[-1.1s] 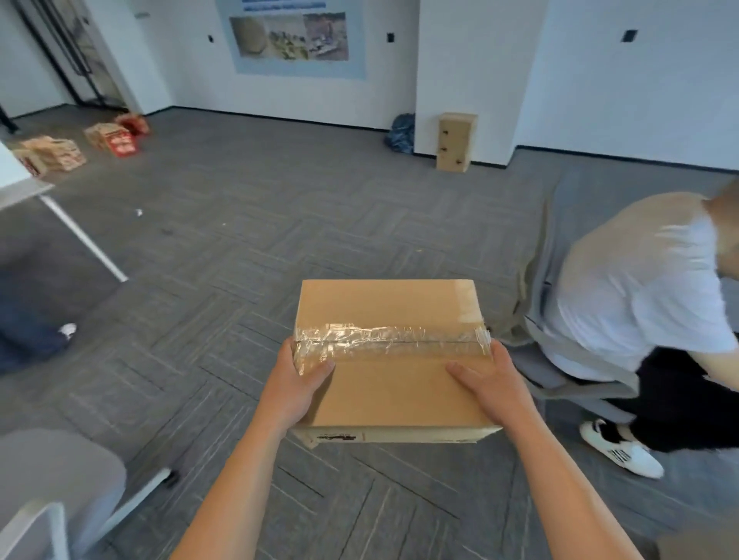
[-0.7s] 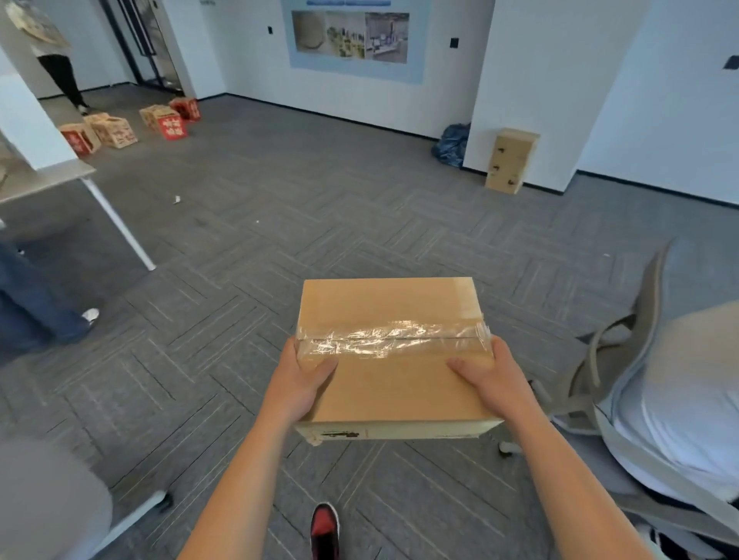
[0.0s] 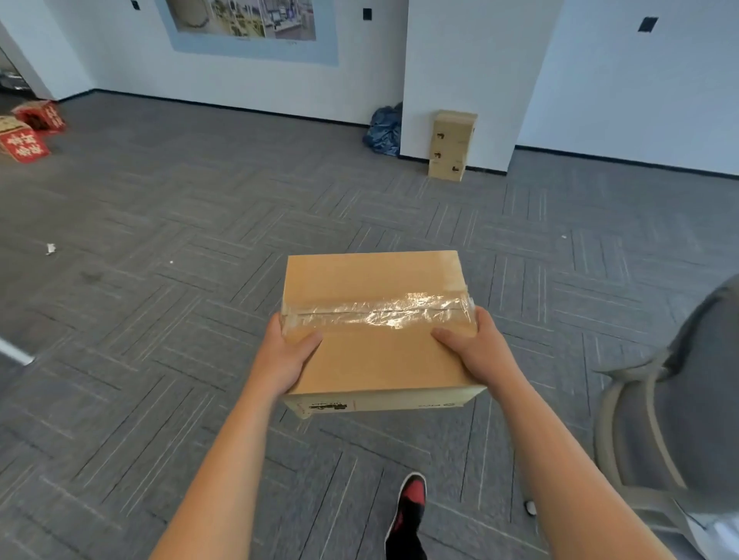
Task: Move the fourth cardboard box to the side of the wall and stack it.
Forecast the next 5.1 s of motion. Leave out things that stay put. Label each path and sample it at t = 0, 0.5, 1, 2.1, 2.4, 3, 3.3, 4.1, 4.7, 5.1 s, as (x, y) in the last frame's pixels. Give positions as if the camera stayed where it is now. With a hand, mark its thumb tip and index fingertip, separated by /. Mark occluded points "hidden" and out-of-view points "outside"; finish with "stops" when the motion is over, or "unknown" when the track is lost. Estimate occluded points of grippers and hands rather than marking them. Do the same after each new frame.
taped brown cardboard box: (379, 327) (373, 196) (365, 134) (412, 76) (425, 65) (452, 56) (455, 57) (459, 84) (457, 101) (457, 100)
left hand: (321, 332)/(302, 316) (333, 196)/(319, 188) (336, 123)/(320, 130) (394, 65)/(385, 74) (408, 60)/(400, 63) (437, 52)/(430, 54) (440, 52)/(435, 54) (445, 81)/(443, 79) (443, 96)/(444, 97) (438, 96)/(440, 99)
right hand: (433, 328)/(458, 309) (410, 192)/(428, 186) (391, 131)/(407, 132) (429, 75)/(441, 78) (440, 63)/(456, 68) (468, 55)/(479, 60) (471, 57)/(479, 59) (473, 84)/(477, 86) (471, 100)/(478, 101) (477, 94)/(477, 103)

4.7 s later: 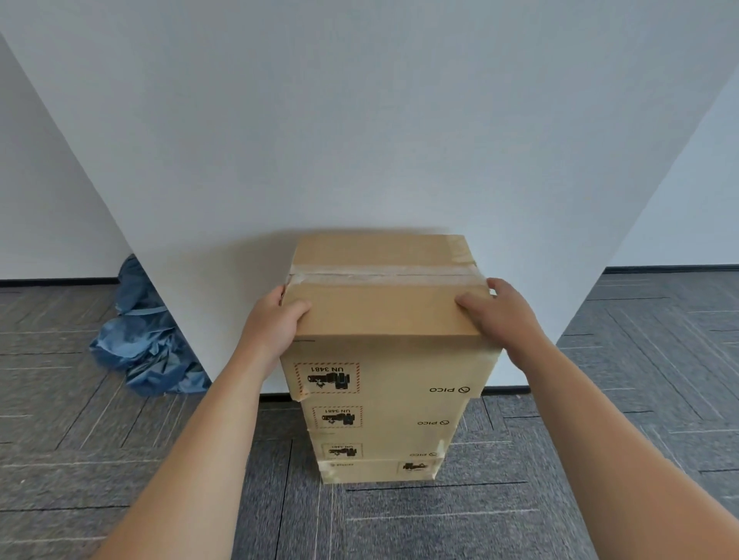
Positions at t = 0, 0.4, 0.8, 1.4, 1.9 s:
left hand: (308, 298)/(315, 293) (280, 305)/(296, 317) (280, 342)/(313, 341) (284, 341)/(312, 338) (279, 342)/(306, 336)
right hand: (459, 295)/(479, 283) (497, 277)/(490, 308) (515, 323)/(485, 335) (495, 336)/(470, 341) (489, 352)/(481, 362)

